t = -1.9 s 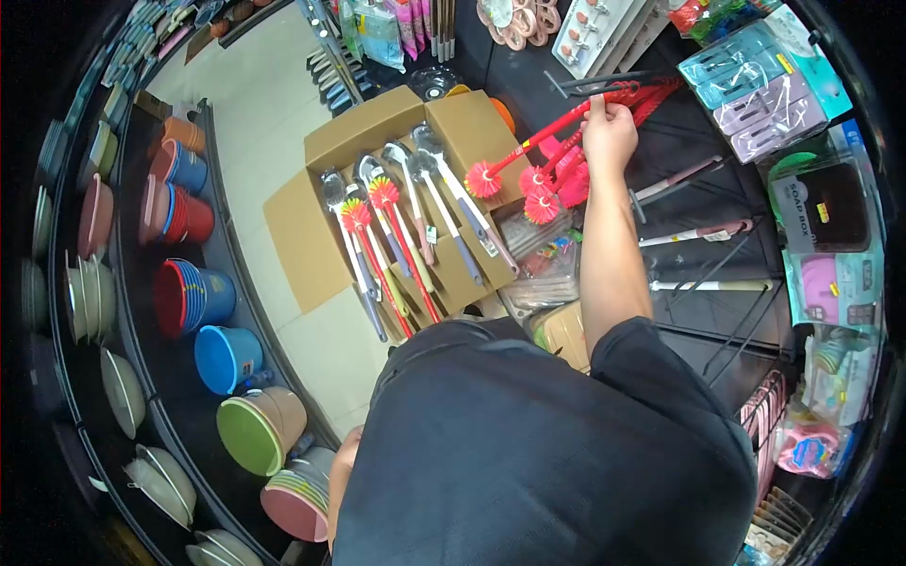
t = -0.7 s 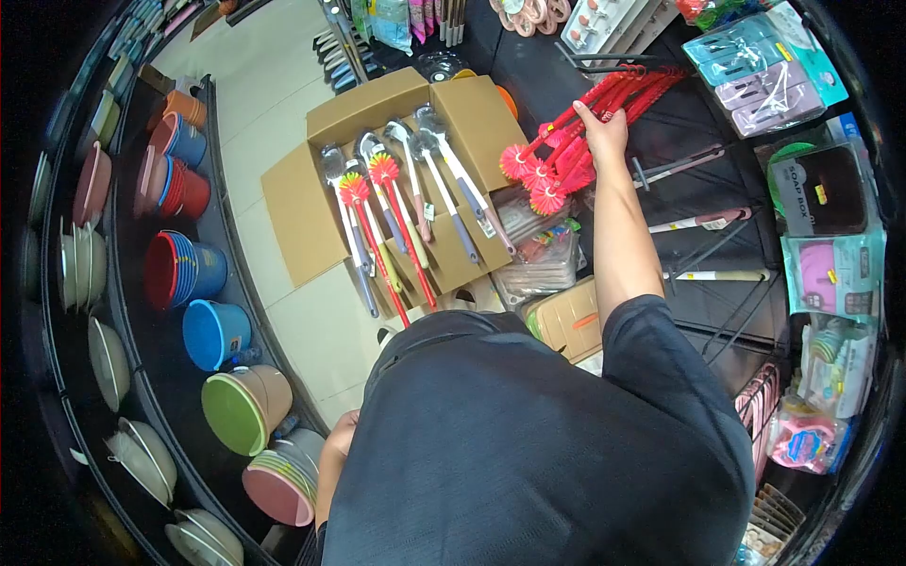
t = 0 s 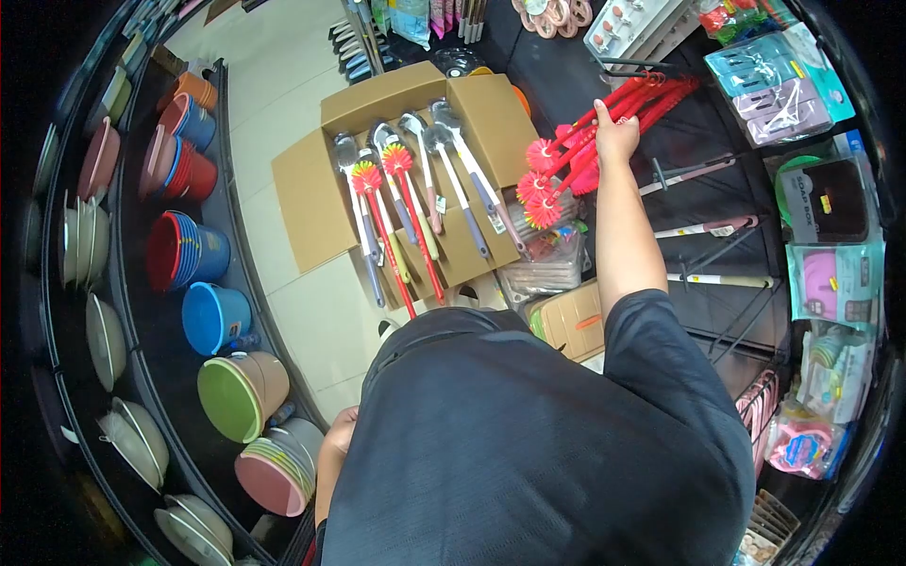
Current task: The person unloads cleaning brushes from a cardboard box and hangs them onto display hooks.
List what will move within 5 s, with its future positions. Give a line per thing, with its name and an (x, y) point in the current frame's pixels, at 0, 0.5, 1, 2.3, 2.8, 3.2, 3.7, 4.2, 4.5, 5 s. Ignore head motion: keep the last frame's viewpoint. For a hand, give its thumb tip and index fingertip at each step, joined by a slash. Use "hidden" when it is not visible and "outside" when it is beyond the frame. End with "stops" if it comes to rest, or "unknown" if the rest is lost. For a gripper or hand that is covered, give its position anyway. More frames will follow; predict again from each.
red toilet brush with green-tipped bristles: (416, 221) (416, 221) (416, 221) (416, 221) (416, 221) (413, 216) (375, 186) (277, 296) (271, 314) (296, 316)
left hand: (373, 416)/(378, 414) (374, 414)/(380, 412) (374, 411)/(380, 408) (377, 432)/(383, 433) (371, 460)/(378, 459) (332, 455)/(337, 454) (286, 417)/(291, 420) (218, 308)/(224, 317) (216, 329)/(222, 350) (234, 364)/(234, 372)
right hand: (594, 102)/(608, 114) (598, 106)/(616, 112) (594, 108)/(610, 107) (480, 271)/(484, 273) (429, 297)/(435, 293) (420, 278)/(422, 283) (402, 292)/(395, 288) (375, 364)/(377, 353) (333, 366)/(344, 357) (336, 359)/(346, 357)

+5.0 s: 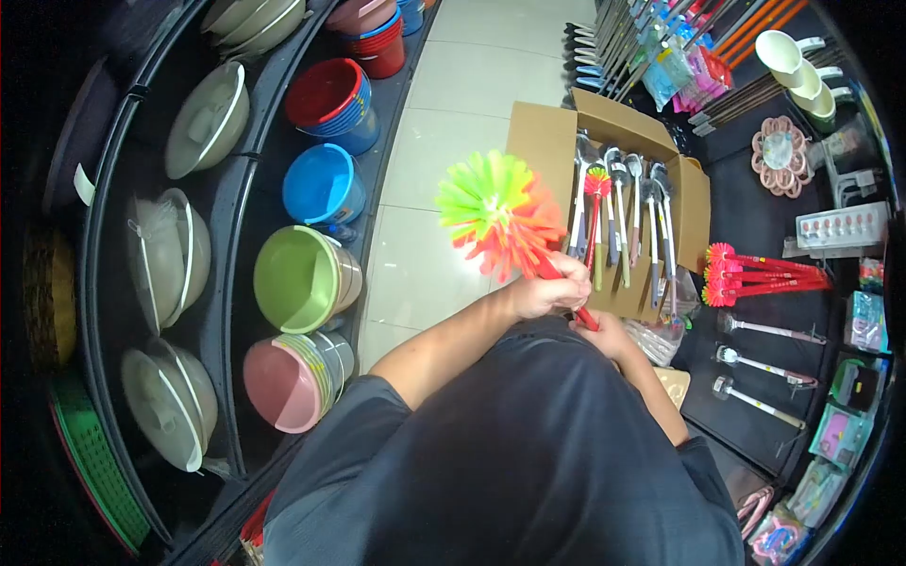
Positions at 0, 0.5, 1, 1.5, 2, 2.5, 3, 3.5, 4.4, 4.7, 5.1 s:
red toilet brush with green-tipped bristles: (539, 263) (560, 321) (554, 303) (499, 256) (502, 256) (503, 260) (504, 256) (511, 255) (480, 261) (494, 266) (607, 279)
left hand: (584, 287)/(554, 290) (597, 327)/(573, 325) (576, 316)/(559, 321) (507, 236)/(503, 245) (494, 235)/(494, 241) (505, 247)/(503, 242) (505, 244)/(509, 248) (497, 260)/(512, 258) (514, 254)/(514, 261) (492, 230)/(490, 258) (594, 251)/(609, 265)
right hand: (573, 327)/(579, 330) (564, 332)/(568, 327) (561, 330)/(565, 325) (579, 317)/(585, 310) (571, 321)/(578, 322) (568, 331)/(582, 323) (575, 334)/(585, 332) (572, 334)/(587, 326) (569, 330)/(585, 315) (605, 333)/(613, 322) (707, 297)/(698, 289)

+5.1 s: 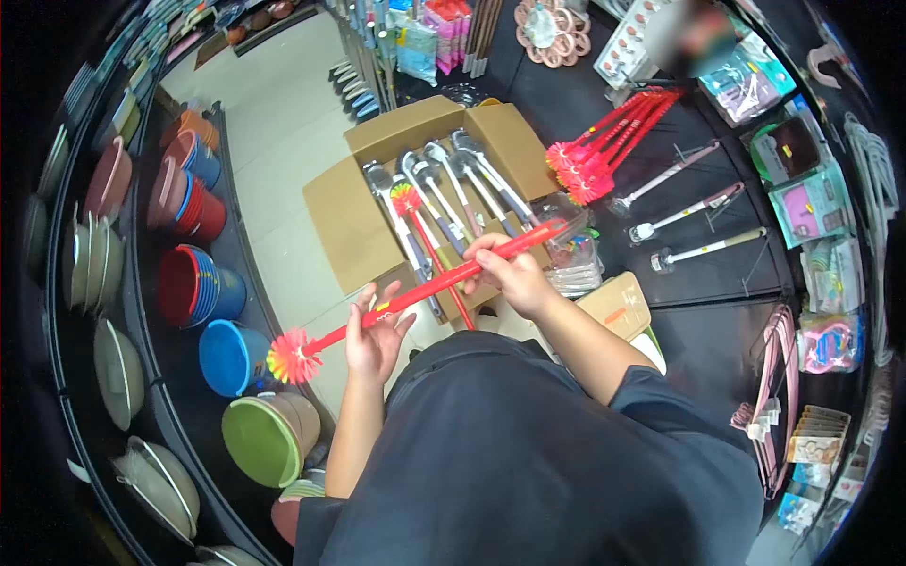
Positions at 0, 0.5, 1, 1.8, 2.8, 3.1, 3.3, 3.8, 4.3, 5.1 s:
red toilet brush with green-tipped bristles: (418, 296) (564, 151) (529, 162) (550, 148) (576, 127) (585, 118) (587, 113) (600, 108) (595, 123) (595, 123)
left hand: (349, 305)/(370, 304) (470, 294)/(482, 275) (494, 282)/(496, 268) (510, 270)/(507, 255) (511, 273)/(507, 257) (514, 273)/(511, 258) (518, 273)/(515, 256) (521, 274)/(520, 260) (517, 275)/(518, 262) (452, 362)/(454, 361)
right hand: (481, 252)/(469, 251) (629, 131)/(611, 120) (573, 125)/(564, 127) (591, 112)/(584, 115) (613, 101)/(608, 111) (611, 102)/(611, 113) (610, 101)/(610, 107) (612, 101)/(612, 108) (564, 194)/(566, 203) (505, 287)/(509, 294)

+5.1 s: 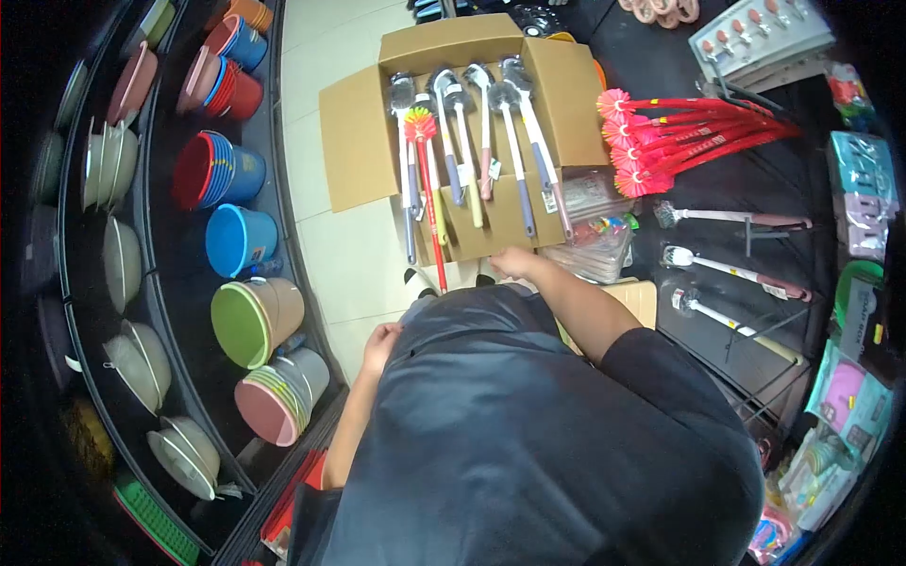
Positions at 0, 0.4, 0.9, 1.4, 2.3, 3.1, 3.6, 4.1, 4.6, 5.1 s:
red toilet brush with green-tipped bristles: (429, 198) (429, 198) (422, 194) (433, 155) (439, 148) (428, 169) (395, 212) (390, 225) (435, 230) (465, 246)
left hand: (395, 326)/(399, 325) (360, 366)/(363, 369) (323, 357)/(326, 358) (326, 324)/(330, 325) (332, 313)/(335, 313) (336, 318)/(340, 318) (339, 323)/(343, 322) (344, 317)/(349, 315) (381, 302)/(382, 302) (428, 278)/(430, 270)
right hand: (487, 260)/(492, 268) (441, 278)/(449, 274) (414, 258)/(417, 260) (426, 259)/(430, 257) (409, 241)/(417, 231) (411, 246)/(412, 246) (391, 256)/(384, 273) (382, 268)/(390, 278) (436, 270)/(447, 274) (479, 273)/(493, 261)

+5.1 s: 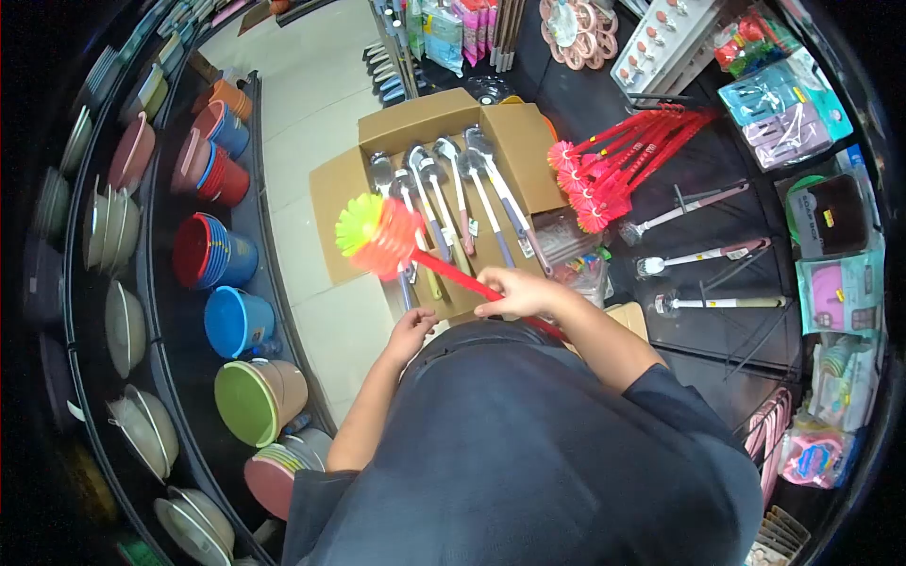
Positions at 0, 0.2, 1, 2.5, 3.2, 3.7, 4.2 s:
red toilet brush with green-tipped bristles: (462, 280) (458, 279) (452, 272) (536, 176) (556, 158) (595, 123) (598, 112)
left hand: (432, 320)/(433, 314) (460, 293)/(467, 291) (386, 281)/(398, 280) (472, 306)/(483, 321) stops
right hand: (478, 294)/(487, 286) (482, 308)/(490, 293) (549, 243)/(546, 238) (597, 129)/(586, 125) (627, 121)/(615, 123) (624, 113)/(617, 120) (622, 110)/(611, 113)

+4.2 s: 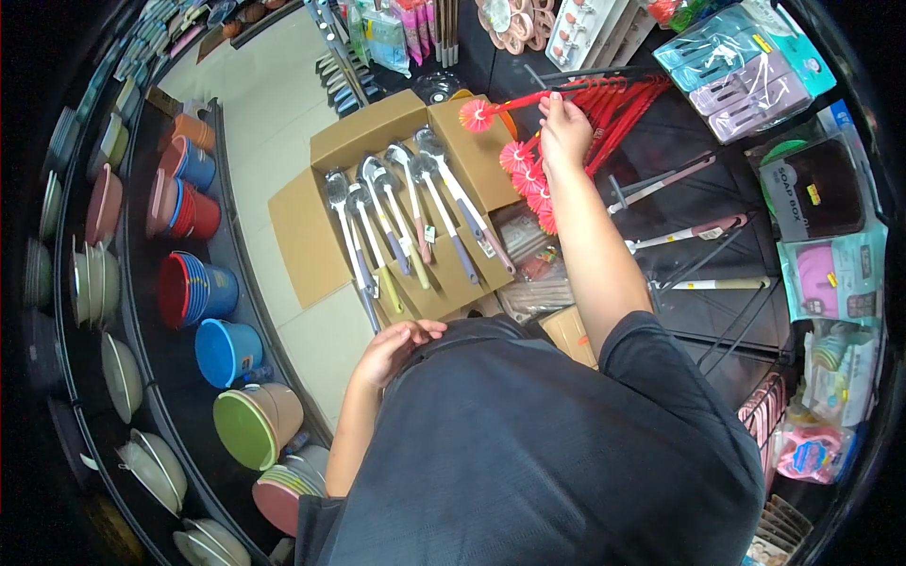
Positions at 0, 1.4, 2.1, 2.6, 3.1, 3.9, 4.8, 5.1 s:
red toilet brush with green-tipped bristles: (538, 98) (532, 126) stops
white toilet brush with gray head and blue-gray grip: (446, 221) (446, 221) (441, 214) (377, 224) (286, 341) (321, 346) (532, 394) (595, 369)
left hand: (408, 327)/(419, 342) (391, 384)/(398, 383) (386, 416)/(384, 410) (336, 366)/(339, 359) (177, 335)/(195, 303) (209, 388)/(214, 338) (381, 391)/(383, 355) (412, 393)/(408, 358)
right hand: (555, 94)/(545, 98) (475, 278)/(480, 279) (453, 251)/(450, 257) (448, 308)/(439, 300) (400, 411)/(397, 395) (494, 372)/(479, 347) (594, 423)/(624, 398) (650, 377)/(664, 364)

